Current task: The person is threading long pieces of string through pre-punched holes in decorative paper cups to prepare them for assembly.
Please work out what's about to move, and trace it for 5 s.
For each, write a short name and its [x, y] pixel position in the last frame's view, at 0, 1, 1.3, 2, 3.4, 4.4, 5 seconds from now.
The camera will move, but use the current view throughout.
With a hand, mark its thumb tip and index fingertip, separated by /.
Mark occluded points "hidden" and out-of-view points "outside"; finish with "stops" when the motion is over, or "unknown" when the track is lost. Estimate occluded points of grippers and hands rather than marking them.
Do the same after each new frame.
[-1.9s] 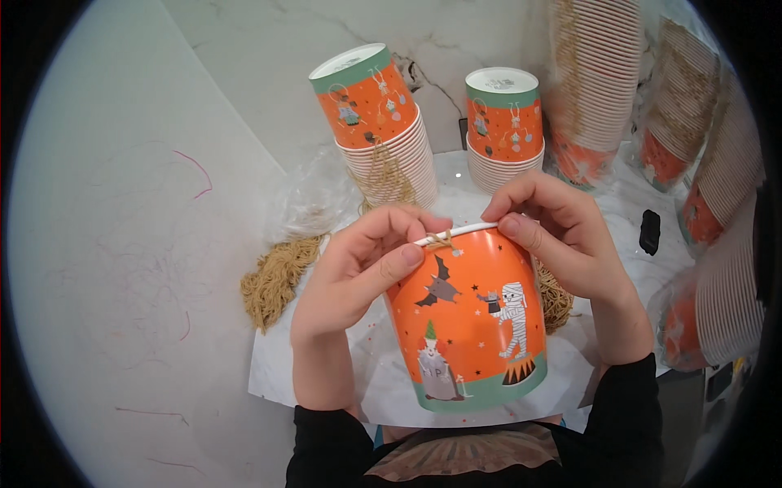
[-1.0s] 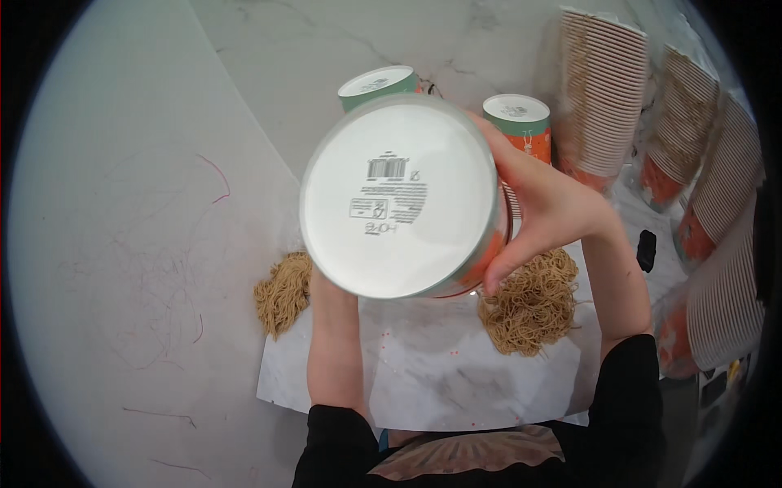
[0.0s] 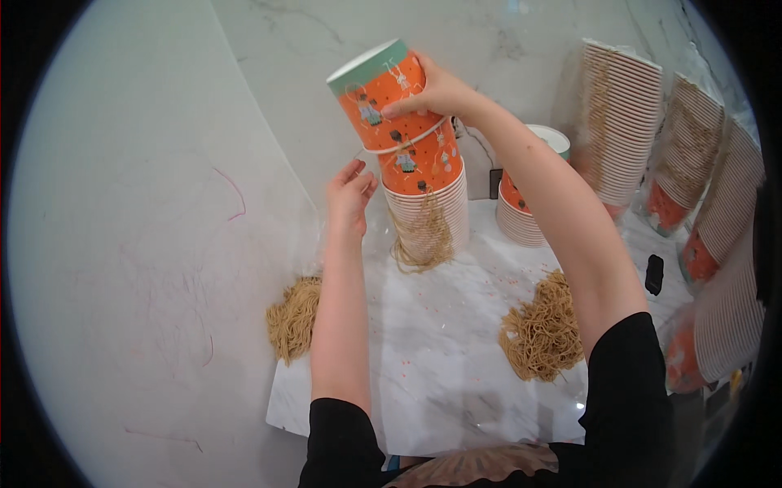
orange Halloween paper cup: [385, 98] [411, 136] stops
orange Halloween paper cup: [533, 168] [533, 168] [533, 168] [533, 168] [531, 157] [478, 249] [482, 283]
left hand: [368, 171]/[359, 160] [393, 206]/[373, 182] [397, 194]/[378, 179] [397, 211]/[371, 189] [380, 200]/[353, 187] [483, 302]/[475, 289] [483, 329]/[475, 325]
right hand: [384, 111]/[406, 55] [416, 156]/[433, 104] [416, 159]/[434, 103] [501, 150]/[509, 119] [544, 137]/[547, 129] [545, 256]/[550, 251] [536, 323]/[541, 316]

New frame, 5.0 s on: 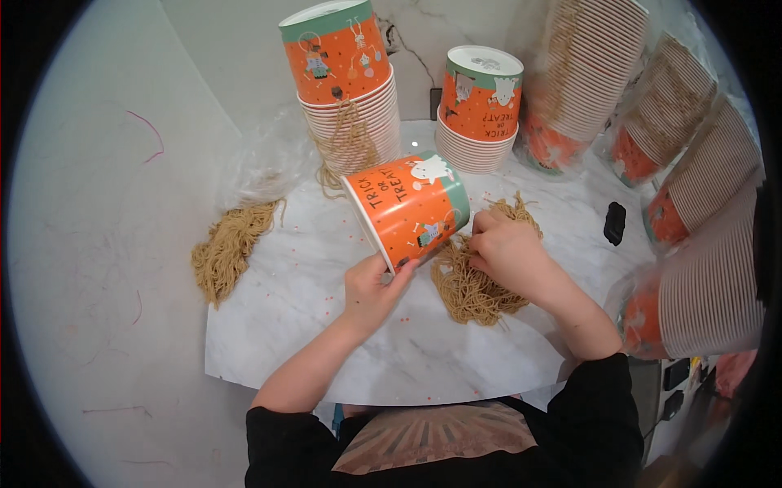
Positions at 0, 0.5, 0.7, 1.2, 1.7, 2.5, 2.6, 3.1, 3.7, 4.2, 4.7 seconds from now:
orange Halloween paper cup: [407, 210] [421, 214] stops
piece of tan string: hidden [467, 258] [466, 260] [488, 252] [496, 274] [533, 192] [538, 190] [473, 269] [467, 282] [466, 286] [481, 271]
left hand: [413, 262]/[404, 258] [421, 263]/[394, 245] [435, 286]/[425, 262] [496, 265]/[491, 260] [469, 270]/[469, 287] [381, 252]/[393, 251] [388, 247]/[399, 247] [453, 270]/[457, 271] [447, 283]/[439, 294] [456, 277]/[445, 300] [455, 259]/[447, 287]
right hand: [476, 259]/[483, 252] [473, 265]/[477, 258] [475, 263]/[478, 256] [500, 248]/[494, 247] [527, 254]/[504, 239] [681, 155]/[669, 124] [676, 153]/[666, 126] [467, 295]/[465, 254] [487, 288]/[487, 282] [478, 294]/[478, 281] [477, 282]/[478, 270]

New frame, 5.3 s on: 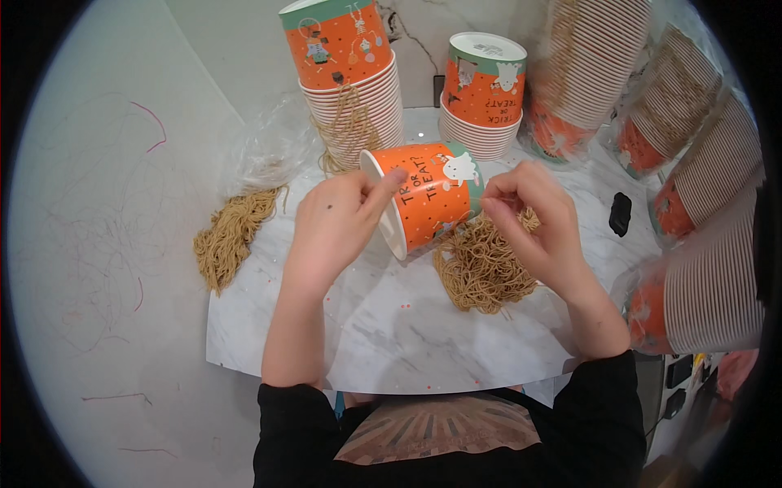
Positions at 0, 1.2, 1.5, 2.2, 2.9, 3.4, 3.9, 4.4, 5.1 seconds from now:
orange Halloween paper cup: [422, 193] [464, 163] [465, 151] [490, 169] [500, 180] [484, 183] [472, 194] [465, 199] [450, 207]
piece of tan string: [481, 199] [516, 207] [526, 213] [537, 171] [479, 239] [487, 235] [492, 240] [490, 235] [478, 229]
left hand: [389, 195]/[370, 201] [431, 200]/[437, 172] [424, 200]/[425, 153] [454, 234]/[441, 175] [463, 241]/[451, 195] [476, 256]/[464, 206] [487, 270]/[471, 211] [467, 252]/[472, 216] [458, 229]/[465, 217]
right hand: [492, 208]/[496, 199] [522, 200]/[531, 198] [530, 210]/[536, 206] [540, 178]/[538, 172] [495, 245]/[505, 234] [501, 243]/[511, 233] [506, 245]/[514, 236] [505, 244]/[514, 237] [493, 237]/[494, 228]

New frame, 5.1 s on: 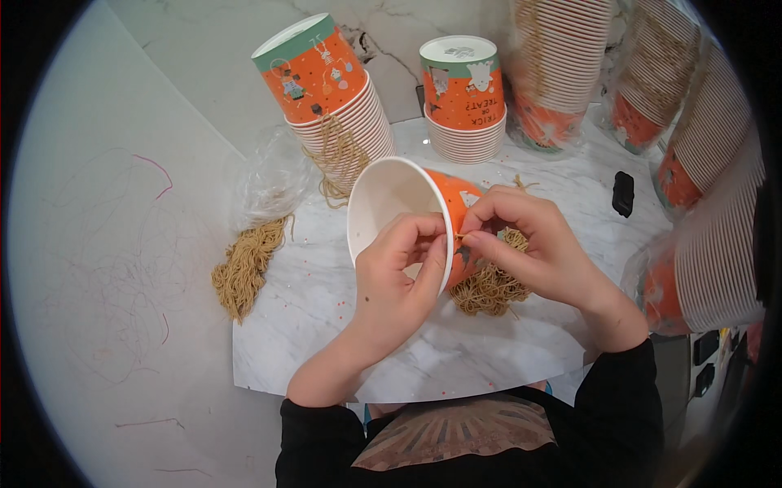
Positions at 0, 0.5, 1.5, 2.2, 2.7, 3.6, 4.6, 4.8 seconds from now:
orange Halloween paper cup: [425, 222] [441, 281] [480, 346] [471, 366] [482, 356] [453, 341] [479, 351] [467, 348]
piece of tan string: [461, 237] [455, 229] [454, 268] [452, 291] [418, 282] [433, 260] [446, 277] [434, 276]
left hand: [441, 240]/[447, 227] [424, 240]/[426, 233] [442, 262]/[441, 257] [449, 294]/[475, 244] [357, 284]/[364, 261] [427, 263]/[421, 264] [432, 283]/[431, 283] [422, 282]/[419, 278]
right hand: [476, 243]/[477, 234] [472, 235]/[471, 227] [467, 280]/[467, 269] [475, 308]/[466, 301] [474, 300]/[464, 293] [461, 274]/[456, 267] [456, 259]/[452, 262] [456, 256]/[451, 253]

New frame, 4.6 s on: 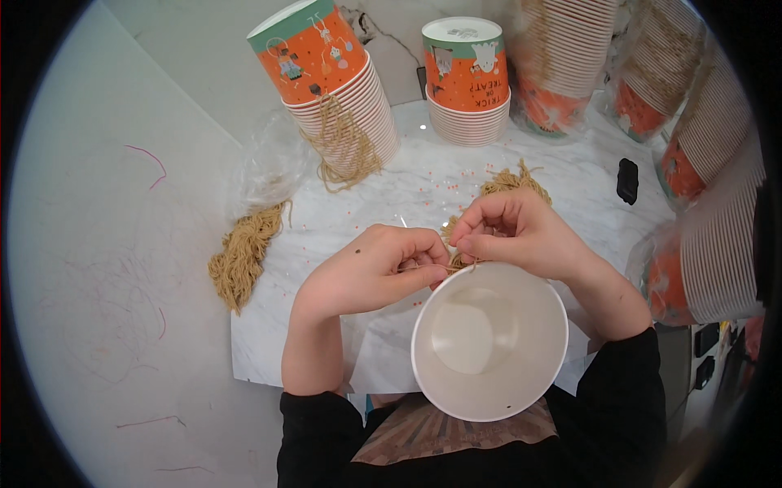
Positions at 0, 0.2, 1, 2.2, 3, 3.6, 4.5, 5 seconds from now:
orange Halloween paper cup: [487, 340] [474, 337] [470, 336] [465, 334] [467, 336] [466, 336] [463, 333] [464, 325]
piece of tan string: [452, 264] [440, 262] [441, 242] [450, 249] [448, 256] [449, 254] [450, 250] [458, 231]
left hand: [438, 270]/[437, 269] [428, 269]/[424, 264] [441, 249]/[440, 235] [441, 250]/[433, 248] [442, 248]/[441, 247] [443, 241]/[443, 248] [447, 246]/[447, 238] [450, 225]/[453, 216]
right hand: [463, 244]/[458, 247] [462, 241]/[458, 238] [462, 247]/[459, 232] [465, 247]/[460, 237] [464, 263]/[464, 252] [457, 263]/[466, 252] [465, 262]/[465, 248] [470, 238]/[473, 228]

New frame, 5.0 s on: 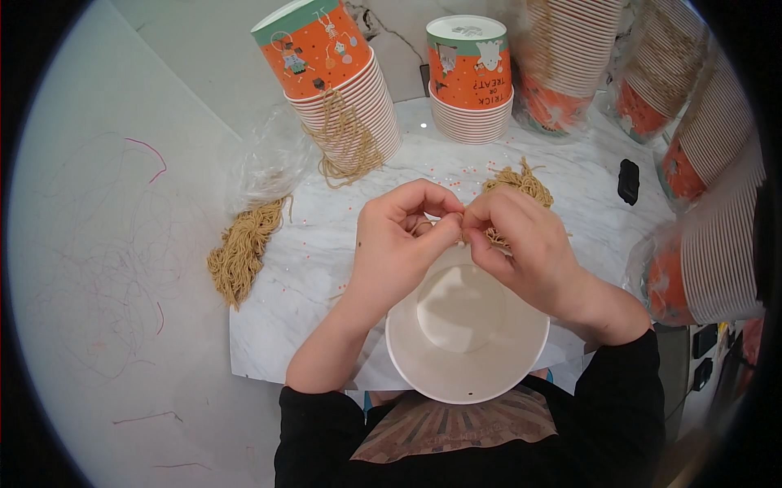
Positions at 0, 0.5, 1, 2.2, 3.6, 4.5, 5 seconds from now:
piece of tan string: [462, 227] [469, 210] [469, 211] [467, 217] [463, 219] stops
left hand: [453, 220]/[457, 211] [458, 207]/[459, 194] [460, 208]/[461, 196] [460, 214]/[455, 206] [455, 212]/[453, 212] stops
right hand: [474, 234]/[477, 223] [482, 211]/[481, 202] [482, 210]/[479, 202] [478, 212]/[477, 205] [476, 213]/[476, 206] [478, 214]/[478, 210] [466, 234]/[477, 224]

